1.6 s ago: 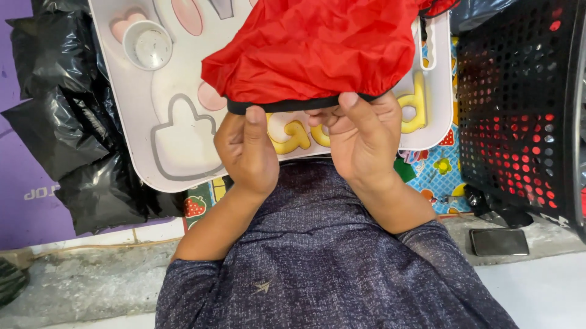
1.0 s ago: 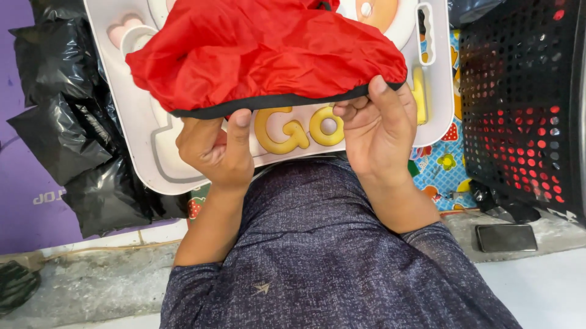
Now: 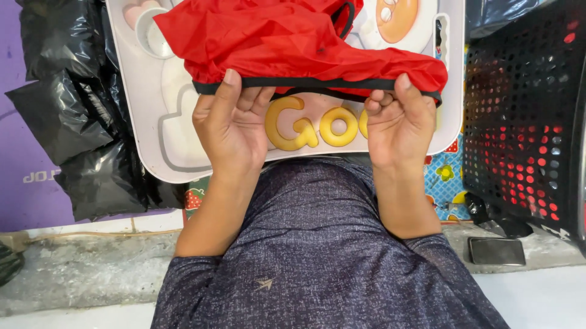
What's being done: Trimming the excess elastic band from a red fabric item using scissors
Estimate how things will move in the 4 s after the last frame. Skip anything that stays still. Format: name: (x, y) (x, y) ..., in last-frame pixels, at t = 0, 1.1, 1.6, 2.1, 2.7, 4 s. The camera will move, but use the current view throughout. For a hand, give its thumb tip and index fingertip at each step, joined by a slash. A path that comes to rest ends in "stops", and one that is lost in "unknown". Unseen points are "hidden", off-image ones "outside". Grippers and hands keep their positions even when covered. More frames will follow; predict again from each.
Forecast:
red fabric cover with black elastic trim: (298, 50) (336, 45) (355, 46) (374, 47) (352, 52) (329, 57)
left hand: (232, 76)/(236, 85) (302, 88)/(333, 89) (283, 87)/(294, 85) (315, 89)/(316, 71) (314, 115)/(306, 105) (317, 92)/(320, 81)
right hand: (403, 81)/(400, 86) (384, 80)/(386, 68) (391, 77)/(395, 71) (404, 78)/(402, 77) (341, 111)/(350, 102) (349, 90)/(337, 93)

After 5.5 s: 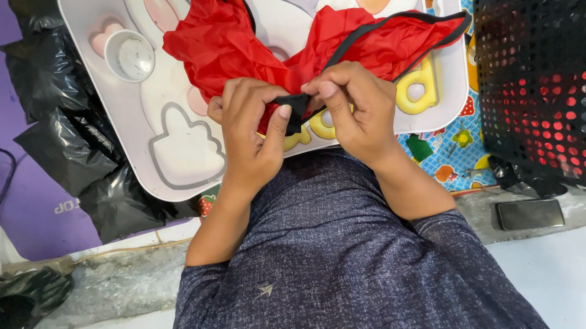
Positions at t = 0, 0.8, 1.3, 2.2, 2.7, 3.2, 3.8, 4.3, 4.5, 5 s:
red fabric cover with black elastic trim: (295, 66) (306, 67) (303, 66) (264, 54) (269, 41) (257, 52) (260, 52) (247, 59) (243, 62) (250, 68)
pink-handled scissors: hidden hidden hidden hidden hidden hidden (524, 79) (341, 95) (339, 89) (330, 98)
left hand: (286, 103)/(288, 101) (300, 107)/(297, 102) (282, 92)/(281, 81) (204, 82)/(190, 77) (234, 76)/(231, 71) (240, 85)/(240, 73) (246, 87)/(244, 77) (233, 99)/(239, 89) (232, 100)/(238, 89) (240, 111)/(247, 101)
right hand: (324, 83)/(312, 88) (318, 87)/(314, 89) (395, 102)/(380, 112) (475, 103)/(476, 99) (425, 100)/(437, 93) (440, 110)/(442, 106) (460, 95)/(489, 104) (363, 120)/(371, 104) (365, 117)/(372, 98) (359, 118)/(367, 99)

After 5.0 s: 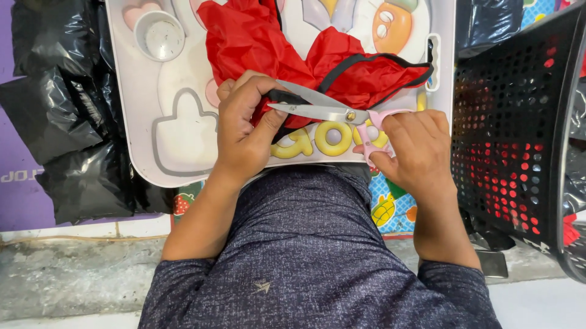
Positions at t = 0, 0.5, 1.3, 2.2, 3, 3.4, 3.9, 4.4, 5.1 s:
red fabric cover with black elastic trim: (304, 69) (301, 74) (298, 80) (292, 81) (306, 74) (298, 82) (302, 79) (304, 79) (299, 79)
pink-handled scissors: (350, 116) (350, 115) (344, 114) (358, 112) (346, 106) (364, 107) (348, 115) (342, 112) (366, 107)
left hand: (287, 103)/(289, 97) (283, 103)/(285, 96) (281, 109)/(285, 102) (280, 101)/(283, 95) (283, 103)/(283, 100) (273, 95)/(274, 90) (278, 99)/(280, 94) (284, 108)/(286, 102) (282, 105)/(283, 101)
right hand: (371, 139)/(382, 124) (378, 137)/(386, 120) (370, 139)/(380, 127) (377, 149)/(385, 134) (366, 138)/(374, 130) (378, 144)/(391, 130) (372, 152)/(382, 132) (368, 137)/(384, 126) (386, 140)/(398, 127)

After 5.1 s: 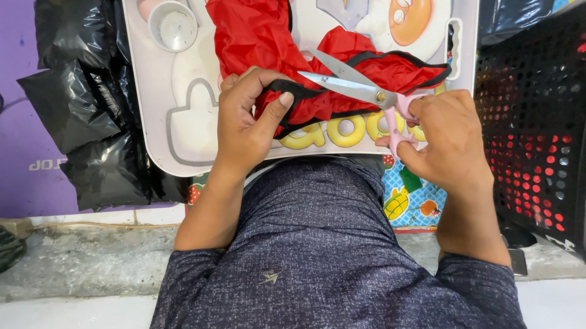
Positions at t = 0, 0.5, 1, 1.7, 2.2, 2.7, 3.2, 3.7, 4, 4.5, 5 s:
red fabric cover with black elastic trim: (309, 66) (309, 67) (307, 68) (303, 56) (304, 55) (305, 57) (305, 57) (302, 57) (299, 55) stops
pink-handled scissors: (379, 96) (354, 101) (354, 99) (368, 124) (358, 126) (357, 125) (357, 129) (365, 133) (379, 132) (367, 137) (361, 136)
left hand: (291, 93)/(293, 90) (291, 97)/(291, 95) (291, 94)/(291, 92) (286, 87)/(289, 81) (283, 85)/(295, 95) (280, 81)/(295, 92) (278, 79)/(292, 90) (275, 86)/(292, 95) (274, 88)/(291, 95) (261, 93)/(283, 104) (255, 92)/(280, 104)
right hand: (399, 130)/(413, 117) (381, 127)/(397, 116) (381, 124)/(390, 112) (369, 164)/(386, 147) (376, 165)/(382, 150) (379, 162)/(381, 149) (373, 167)/(380, 151) (390, 177)/(393, 160) (393, 173)/(400, 160) (375, 185)/(403, 171) (368, 182)/(396, 169)

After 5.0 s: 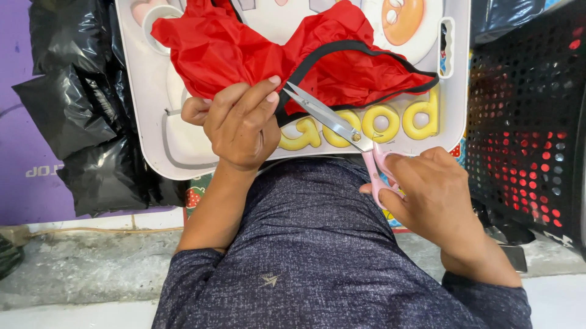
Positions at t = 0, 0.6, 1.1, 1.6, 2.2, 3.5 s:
pink-handled scissors: (355, 137) (369, 130) (355, 129) (353, 127) (349, 132) (348, 125)
left hand: (248, 95)/(273, 107) (246, 95)/(270, 104) (275, 87)/(275, 91) (280, 82)/(282, 84) (265, 85)/(282, 97) (262, 87)/(278, 92)
right hand: (364, 183)/(391, 169) (364, 181)/(394, 162) (355, 174)/(385, 163) (367, 173)/(379, 155) (364, 176)/(375, 157) (351, 166)/(376, 161)

